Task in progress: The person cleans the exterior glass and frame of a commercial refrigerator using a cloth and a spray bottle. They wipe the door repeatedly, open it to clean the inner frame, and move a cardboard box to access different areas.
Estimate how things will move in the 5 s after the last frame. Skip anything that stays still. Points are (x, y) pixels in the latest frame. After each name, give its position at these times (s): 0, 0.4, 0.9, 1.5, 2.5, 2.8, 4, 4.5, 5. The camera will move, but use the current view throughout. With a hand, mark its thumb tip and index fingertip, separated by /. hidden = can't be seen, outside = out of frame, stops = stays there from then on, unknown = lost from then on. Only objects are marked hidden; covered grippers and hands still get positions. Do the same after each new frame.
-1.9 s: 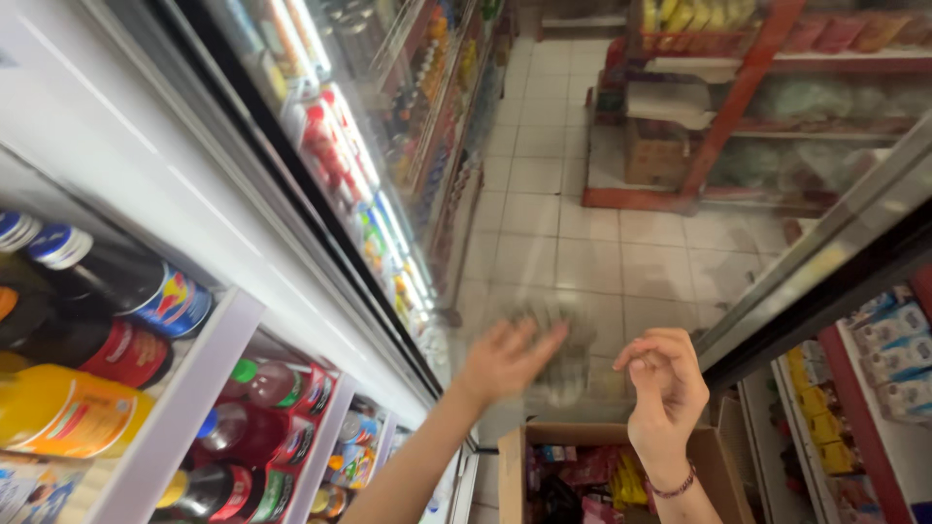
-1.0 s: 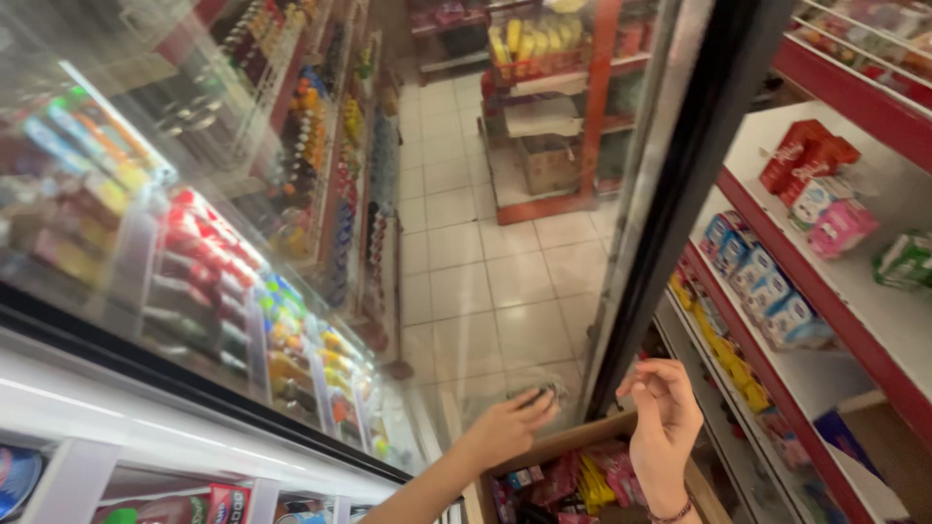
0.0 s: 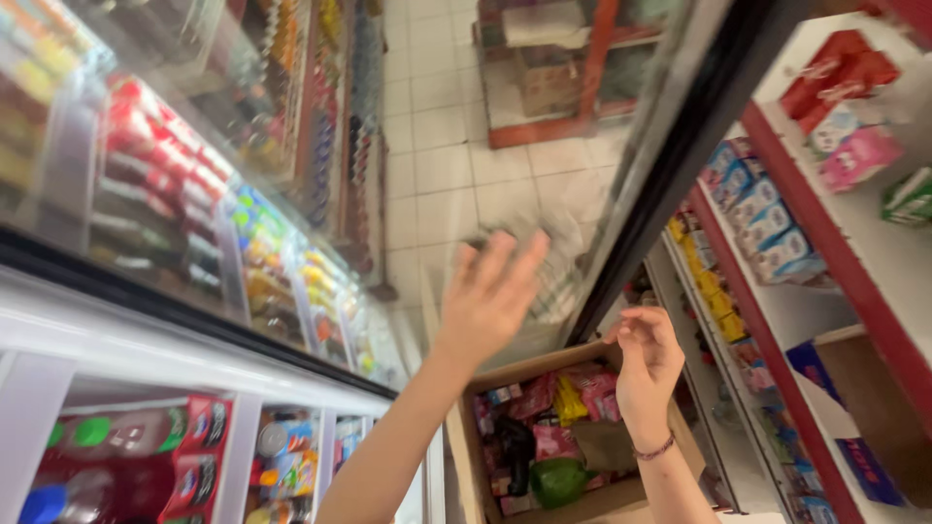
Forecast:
grey-green checked cloth: (533, 265) (442, 370) (385, 350) (59, 278) hidden (128, 327) outside (65, 464) outside
left hand: (522, 294)/(523, 286) (441, 394)/(448, 385) (384, 359)/(382, 349) (124, 290)/(35, 257) unknown
right hand: (623, 325)/(622, 317) (568, 338)/(565, 331) (456, 377)/(449, 370) (374, 397)/(363, 393) (114, 461)/(73, 475) (183, 447)/(149, 463) (276, 428)/(265, 431) (248, 475)/(236, 481) outside

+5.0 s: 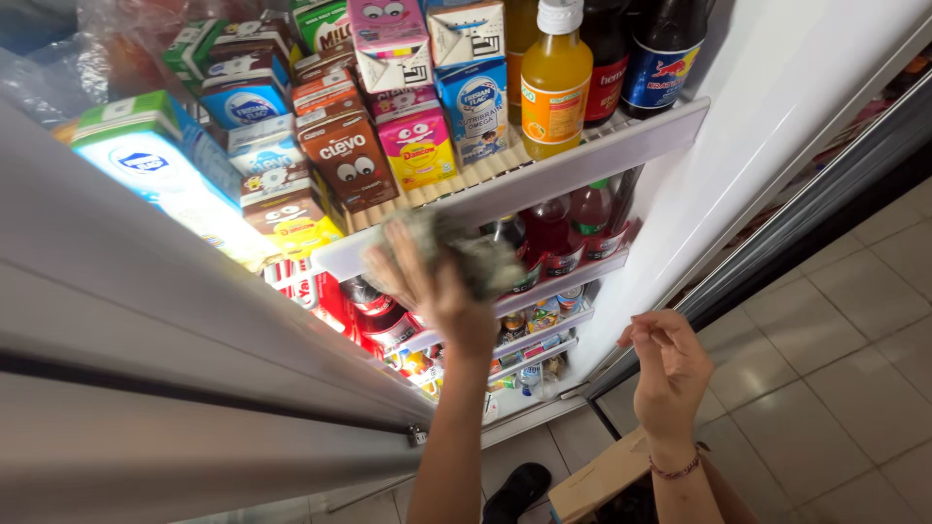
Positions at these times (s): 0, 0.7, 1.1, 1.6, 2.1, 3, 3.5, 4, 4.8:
grey-green checked cloth: (443, 258) (337, 327) (280, 302) hidden (246, 299) (308, 360) (367, 399) (370, 398) (334, 402)
left hand: (463, 257)/(445, 230) (345, 331)/(328, 317) (325, 302)/(287, 293) unknown
right hand: (638, 330)/(633, 323) (507, 345)/(501, 337) (426, 353)/(422, 344) (281, 285)/(263, 273) (344, 342)/(338, 330) (449, 442)/(445, 430) (424, 471)/(419, 464) (442, 463)/(439, 459) (438, 462)/(434, 458)

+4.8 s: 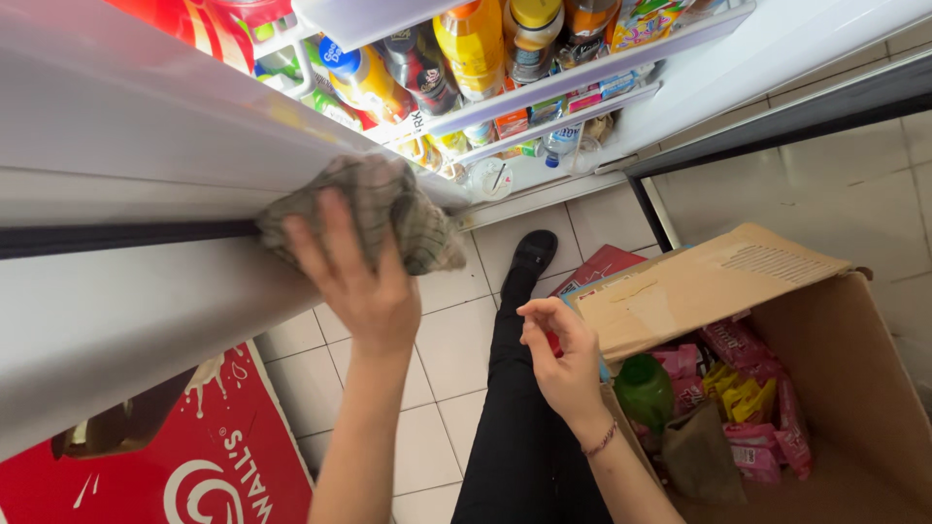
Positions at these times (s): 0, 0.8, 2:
grey-green checked cloth: (367, 214) (475, 167) (562, 180)
left hand: (401, 237)/(396, 218) (481, 190)/(479, 161) (572, 199)/(573, 190)
right hand: (527, 320)/(522, 315) (566, 302)/(559, 295) (635, 321)/(632, 312)

